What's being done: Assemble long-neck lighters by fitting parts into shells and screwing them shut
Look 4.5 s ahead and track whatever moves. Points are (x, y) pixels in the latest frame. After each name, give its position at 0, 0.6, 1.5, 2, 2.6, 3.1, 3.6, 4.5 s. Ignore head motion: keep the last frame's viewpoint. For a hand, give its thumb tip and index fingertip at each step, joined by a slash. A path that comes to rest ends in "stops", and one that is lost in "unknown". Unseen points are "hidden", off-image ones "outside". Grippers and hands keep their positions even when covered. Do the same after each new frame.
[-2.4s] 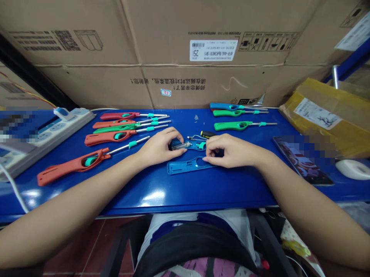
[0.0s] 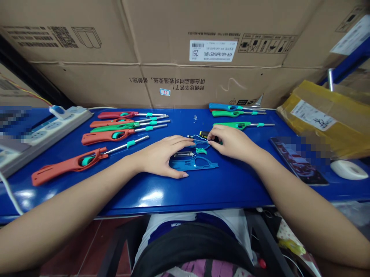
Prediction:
teal plastic trigger: (201, 151) (201, 151) (199, 151) (197, 145) (196, 154) (191, 146) (198, 158) (197, 159)
clear lighter fuel tank: (183, 155) (183, 154) (183, 154) (183, 152) (182, 152) (178, 146) (183, 151) (183, 152)
metal lighter neck with wires: hidden hidden (209, 145) (241, 146) (241, 146) (241, 146) hidden hidden
left hand: (187, 177)/(198, 145) (186, 173)/(195, 148) (189, 168)/(188, 157) (190, 167)/(190, 157) (193, 158)/(191, 155) (190, 149)/(185, 150) (186, 163)/(183, 151) (185, 162)/(185, 150)
right hand: (210, 141)/(209, 142) (219, 146)/(214, 144) (205, 150)/(206, 149) (201, 147)/(202, 148) (195, 151)/(199, 158) (196, 151)/(198, 153) (208, 159)/(210, 162) (209, 160)/(208, 163)

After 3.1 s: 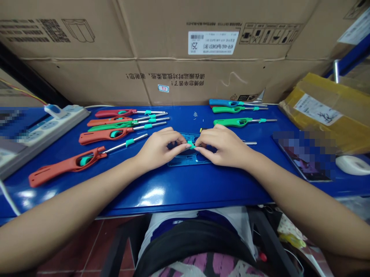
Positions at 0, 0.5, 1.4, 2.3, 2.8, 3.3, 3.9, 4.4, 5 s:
teal plastic trigger: (191, 144) (199, 156) (197, 157) (199, 154) (199, 146) (199, 146) (199, 153) (198, 155) (194, 155)
clear lighter fuel tank: (178, 145) (183, 149) (183, 150) (182, 141) (185, 143) (186, 145) (179, 144) (181, 150) (181, 147)
left hand: (191, 147)/(185, 148) (186, 161)/(183, 150) (186, 160)/(185, 149) (184, 141)/(183, 141) (189, 139)/(181, 151) (190, 143)/(181, 153) (182, 146)/(180, 144) (191, 165)/(191, 153) (188, 162)/(189, 154)
right hand: (196, 149)/(198, 151) (209, 157)/(211, 160) (210, 158)/(209, 161) (212, 158)/(211, 162) (209, 151)/(209, 153) (210, 151)/(210, 153) (211, 154)/(209, 158) (209, 156)/(206, 160) (205, 156)/(203, 161)

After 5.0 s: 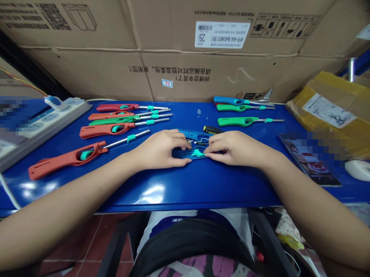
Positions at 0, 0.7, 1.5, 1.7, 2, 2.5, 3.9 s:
metal lighter neck with wires: hidden (232, 145) (224, 144) (225, 144) (225, 148) (223, 150) (217, 152)
left hand: (190, 160)/(191, 152) (191, 159)/(192, 149) (189, 147)/(191, 136) (188, 146)/(191, 138) (190, 147)/(194, 139) (194, 156)/(198, 147) (194, 150)/(181, 153)
right hand: (209, 155)/(206, 160) (233, 147)/(230, 146) (218, 150)/(216, 147) (218, 149)/(217, 146) (219, 151)/(214, 148) (221, 152)/(216, 152) (216, 153)/(212, 155)

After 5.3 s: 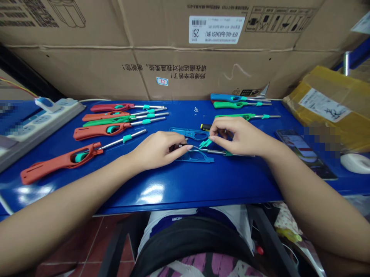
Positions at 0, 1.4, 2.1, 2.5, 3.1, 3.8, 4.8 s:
metal lighter neck with wires: (230, 154) (214, 159) (220, 159) hidden hidden hidden (221, 151)
left hand: (191, 148)/(181, 153) (190, 149)/(180, 152) (190, 149)/(179, 152) (187, 147)/(176, 151) (188, 145)/(175, 151) (188, 148)/(179, 149) (186, 147)/(185, 146)
right hand: (211, 140)/(213, 141) (211, 163)/(213, 162) (207, 159)/(210, 160) (205, 155)/(201, 157) (207, 154)/(203, 157) (208, 153)/(209, 153) (211, 141)/(212, 142)

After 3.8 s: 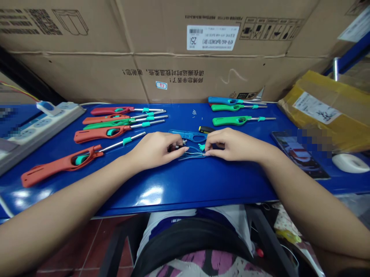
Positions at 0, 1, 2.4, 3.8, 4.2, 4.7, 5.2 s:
teal plastic trigger: (202, 147) (201, 143) (199, 135) (193, 147) (196, 144) (194, 145) (193, 146)
left hand: (187, 150)/(178, 151) (184, 149)/(184, 148) (183, 150)/(186, 148) (184, 146)/(185, 146) (184, 146)/(185, 146) (185, 145)/(187, 145) (186, 145)/(188, 145)
right hand: (207, 154)/(207, 155) (210, 143)/(210, 144) (199, 135)/(202, 133) (204, 148)/(203, 151) (205, 149)/(206, 151) (203, 149)/(203, 152) (202, 149)/(203, 152)

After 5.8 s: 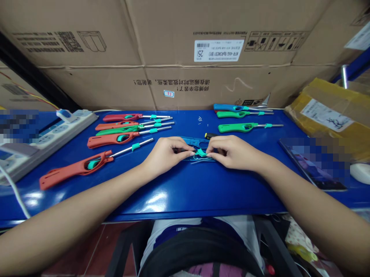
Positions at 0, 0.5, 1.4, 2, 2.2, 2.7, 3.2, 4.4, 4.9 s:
clear lighter fuel tank: (182, 150) (184, 153) (182, 150) (182, 151) (182, 151) (182, 153) (183, 152) (185, 160) (185, 161)
left hand: (195, 153)/(196, 151) (195, 155)/(199, 150) (191, 152)/(196, 150) (191, 154)/(195, 154) (191, 154)/(195, 155) (192, 155)/(194, 156) (193, 155)/(193, 155) (195, 166)/(197, 159) (194, 165)/(197, 159)

